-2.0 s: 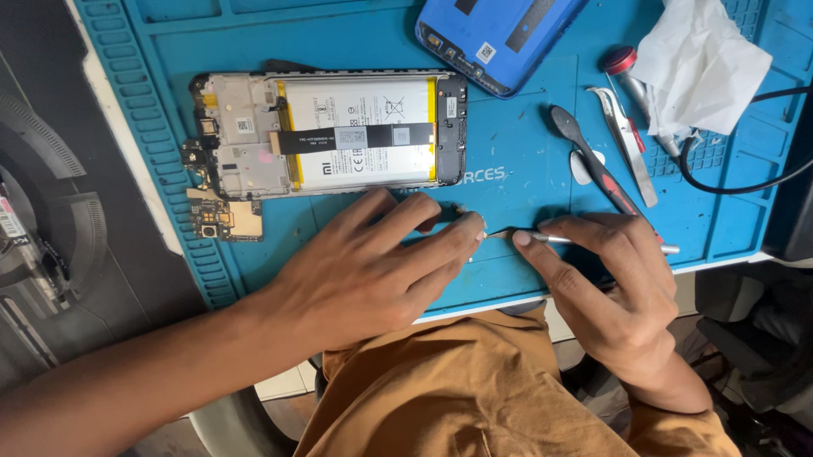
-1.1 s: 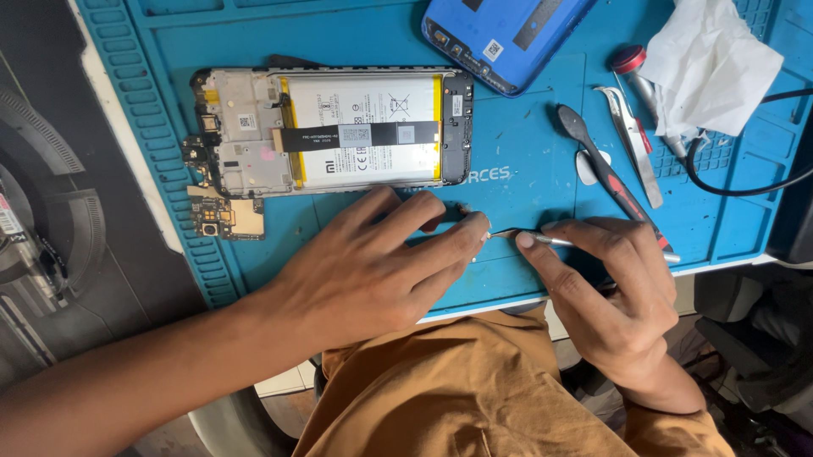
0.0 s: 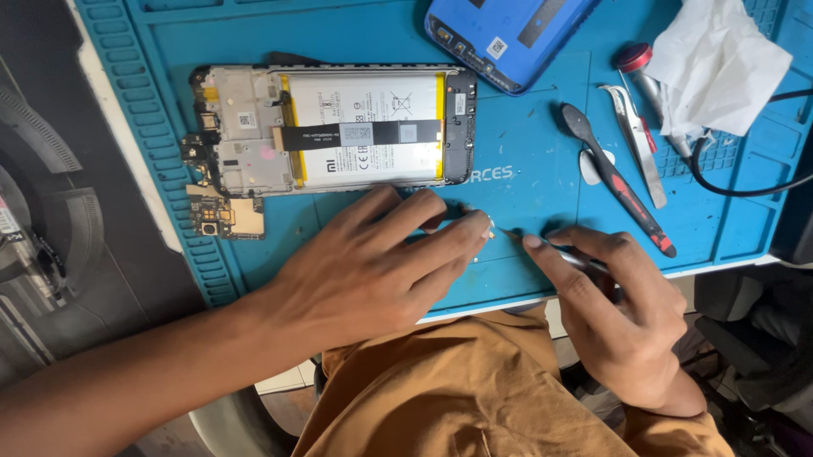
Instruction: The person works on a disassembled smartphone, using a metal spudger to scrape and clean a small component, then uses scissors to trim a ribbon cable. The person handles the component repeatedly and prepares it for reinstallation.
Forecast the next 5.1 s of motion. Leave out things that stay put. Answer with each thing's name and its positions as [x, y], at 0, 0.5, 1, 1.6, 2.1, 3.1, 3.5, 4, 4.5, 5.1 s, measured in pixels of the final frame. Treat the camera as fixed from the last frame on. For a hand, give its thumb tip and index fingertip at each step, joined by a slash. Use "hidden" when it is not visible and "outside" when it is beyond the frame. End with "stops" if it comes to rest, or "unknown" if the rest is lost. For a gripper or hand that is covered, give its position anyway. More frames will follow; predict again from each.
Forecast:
silver craft knife: [579, 263] [579, 280] [578, 276] [579, 282] [579, 284] [571, 288] [569, 279] [562, 277] stops
small thin flex cable strip: [474, 213] [485, 230] [483, 229] [484, 226] [483, 226] [471, 230] [469, 227] hidden hidden hidden
left hand: [438, 268]/[462, 234] [432, 265]/[470, 225] [437, 268]/[461, 234] [438, 270]/[462, 228] [442, 269]/[464, 230] [447, 254]/[458, 236] [442, 254]/[453, 240] [448, 261]/[464, 235] [443, 245]/[447, 231] [451, 256]/[451, 235]
right hand: [566, 261]/[535, 237] [550, 268]/[522, 243] [545, 265]/[523, 241] [543, 266]/[519, 237] [540, 266]/[519, 239] [506, 276]/[501, 244] [497, 276]/[489, 243] [496, 273]/[480, 237] [492, 280]/[474, 239] [501, 285]/[478, 242]

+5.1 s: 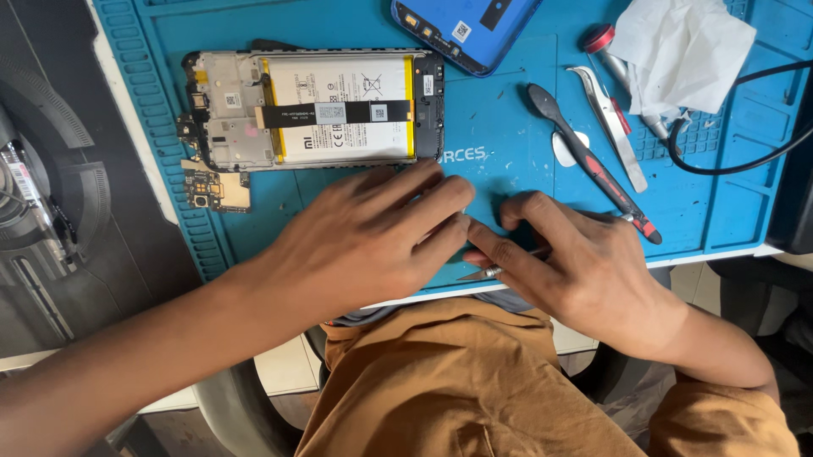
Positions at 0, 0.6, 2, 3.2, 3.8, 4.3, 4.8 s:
silver craft knife: [544, 251] [543, 259] [573, 327] [584, 247] [596, 230] [666, 213] [625, 270]
black and red toothbrush: [592, 165] [592, 165] [592, 165] [592, 165] [592, 165] [592, 166] [578, 214]
small thin flex cable strip: hidden hidden [471, 291] [461, 198] [461, 198] [461, 198] [443, 196]
left hand: [435, 236]/[434, 215] [441, 223]/[429, 205] [466, 289]/[457, 283] [368, 219]/[364, 227] [329, 235]/[356, 205] [377, 226]/[410, 196] [452, 260]/[473, 216]
right hand: [487, 267]/[462, 223] [474, 263]/[462, 222] [496, 307]/[505, 279] [529, 219]/[527, 209] [569, 220]/[531, 198] [592, 195]/[621, 153] [587, 233]/[580, 213]

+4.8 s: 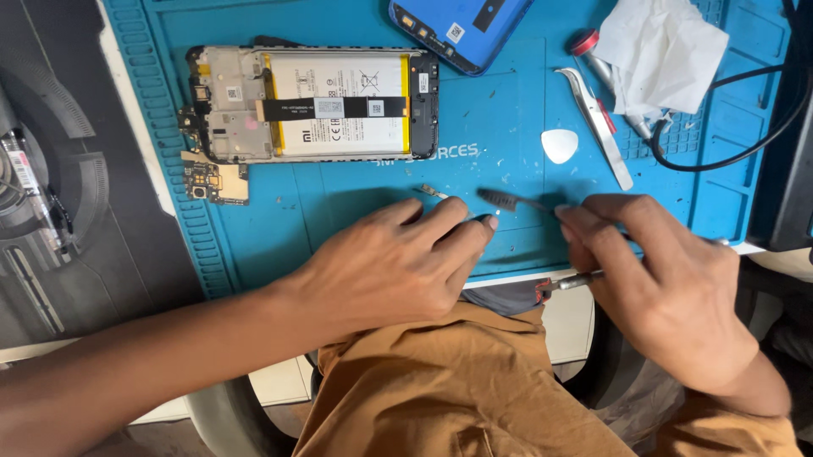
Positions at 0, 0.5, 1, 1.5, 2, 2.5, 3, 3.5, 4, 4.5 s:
silver craft knife: [616, 270] [609, 295] [608, 293] [600, 282] [605, 295] [629, 289] [636, 292] [636, 292] [639, 286] [634, 281]
black and red toothbrush: [572, 216] [583, 255] [604, 247] [593, 244] [598, 249] [625, 240] [625, 245] [629, 245] [633, 241] [626, 234]
small thin flex cable strip: [441, 196] [445, 193] [453, 194] [452, 191] [452, 190] [450, 193] [469, 190] [487, 188] [505, 185] hidden
left hand: [448, 259]/[469, 217] [455, 254]/[461, 221] [447, 258]/[484, 208] [452, 255]/[483, 204] [447, 253]/[484, 203] [477, 245]/[489, 224] [470, 232]/[474, 224] [467, 212]/[474, 199] [476, 184]/[484, 174] [487, 182]/[482, 185]
right hand: [579, 235]/[573, 214] [618, 269]/[561, 206] [621, 275]/[555, 220] [609, 267]/[535, 211] [615, 275]/[547, 215] [613, 270]/[573, 200] [614, 278]/[575, 213] [614, 278]/[577, 213] [589, 264]/[575, 201] [585, 260]/[570, 197]

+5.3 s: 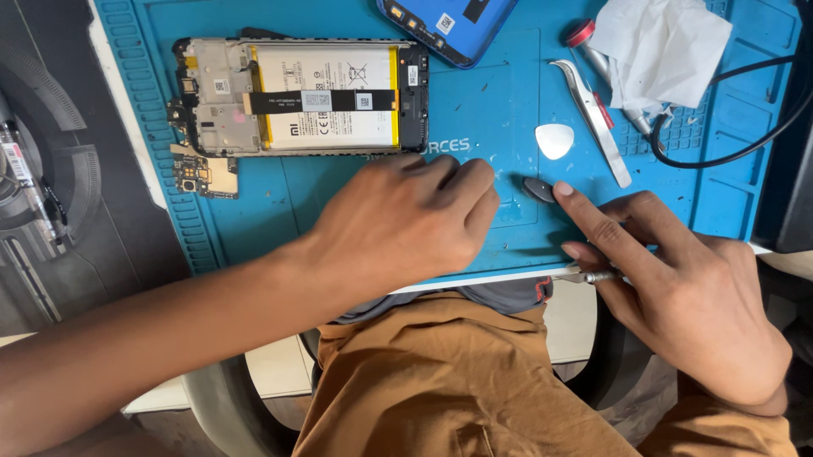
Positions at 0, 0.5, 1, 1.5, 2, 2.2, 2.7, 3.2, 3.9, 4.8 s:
silver craft knife: [625, 273] [623, 271] [612, 272] [610, 271] [576, 267] [569, 266] [583, 257] [594, 256] [596, 256] [604, 254]
black and red toothbrush: [615, 227] [612, 227] [593, 228] [591, 227] [570, 220] [563, 217] [573, 211] [579, 207] [582, 209] [593, 204]
left hand: [449, 204]/[445, 204] [426, 215]/[448, 185] [417, 210]/[439, 184] [460, 198]/[437, 191] [426, 210]/[441, 174] [433, 214]/[444, 174] [427, 202]/[431, 182] [437, 183]/[427, 178] [408, 164]/[424, 140] [474, 151]/[467, 126]
right hand: [575, 260]/[560, 191] [574, 260]/[559, 189] [556, 262]/[541, 193] [555, 261]/[538, 192] [582, 248]/[517, 177] [586, 248]/[509, 175] [571, 237]/[519, 170] [560, 229]/[524, 164] [553, 232]/[527, 167] [552, 229]/[539, 162]

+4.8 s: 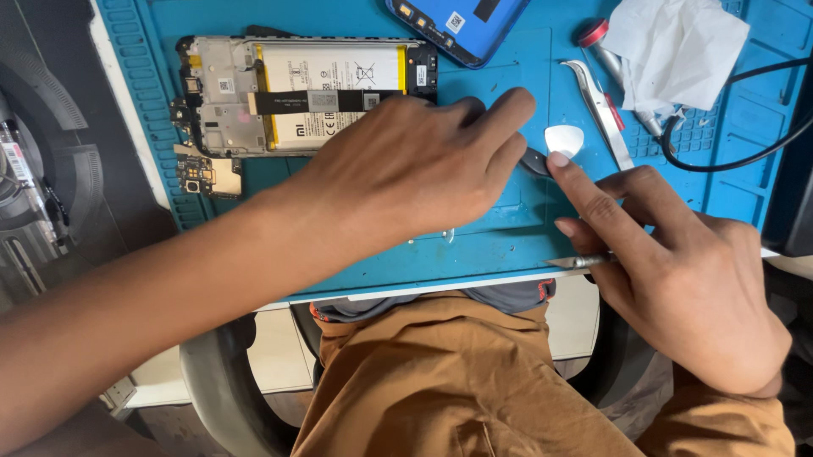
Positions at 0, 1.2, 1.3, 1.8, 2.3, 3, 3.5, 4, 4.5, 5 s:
silver craft knife: [620, 258] [572, 286] [560, 292] [558, 291] [591, 295] [607, 242] [605, 265] [581, 237] [627, 256] [627, 256]
black and red toothbrush: [610, 206] [572, 225] [564, 228] [564, 231] [588, 235] [583, 187] [576, 188] [579, 180] stops
left hand: [488, 148]/[480, 123] [452, 193]/[459, 173] [439, 197]/[422, 186] [419, 198]/[402, 193] [429, 196]/[407, 189] [463, 192]/[444, 179] [458, 206]/[449, 189] [422, 212]/[451, 195] [442, 224]/[443, 206] [425, 216]/[435, 199]
right hand: [565, 230]/[555, 161] [580, 262]/[530, 181] [569, 259]/[523, 181] [542, 254]/[523, 168] [551, 252]/[532, 188] [568, 194]/[562, 141] [565, 245]/[557, 204] [550, 251]/[564, 209] [475, 214]/[484, 196] [470, 204]/[474, 194]

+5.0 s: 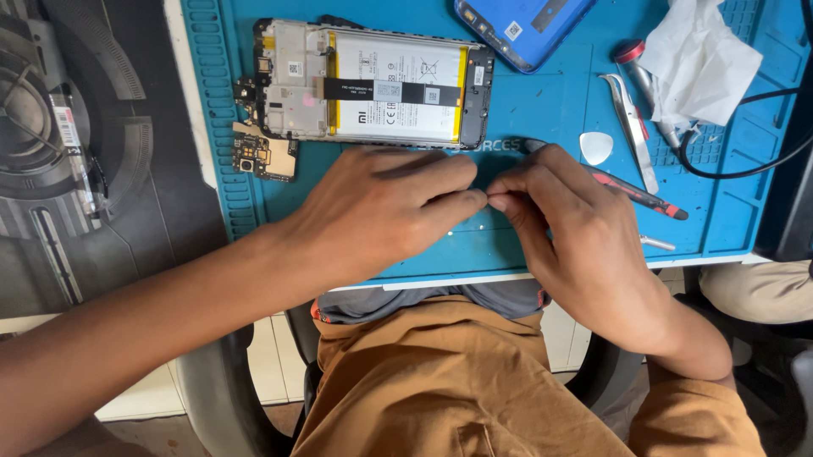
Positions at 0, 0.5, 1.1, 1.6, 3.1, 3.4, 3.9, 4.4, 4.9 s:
small thin flex cable strip: [488, 197] [487, 186] [496, 192] [497, 211] [491, 233] [489, 236] [481, 243] [482, 248] [492, 237]
left hand: [456, 209]/[467, 192] [460, 201]/[470, 185] [480, 199]/[463, 189] [488, 217]/[479, 201] [491, 232]/[495, 231] [491, 232]/[493, 233] [493, 236]/[483, 238] [489, 247]/[481, 248] [493, 254]/[483, 250]
right hand: [499, 199]/[505, 188] [500, 187]/[502, 183] [522, 197]/[515, 174] [505, 214]/[515, 193] [514, 219]/[521, 210] [509, 216]/[514, 209] [498, 225]/[507, 212] [509, 243]/[511, 217] [506, 249]/[510, 217]

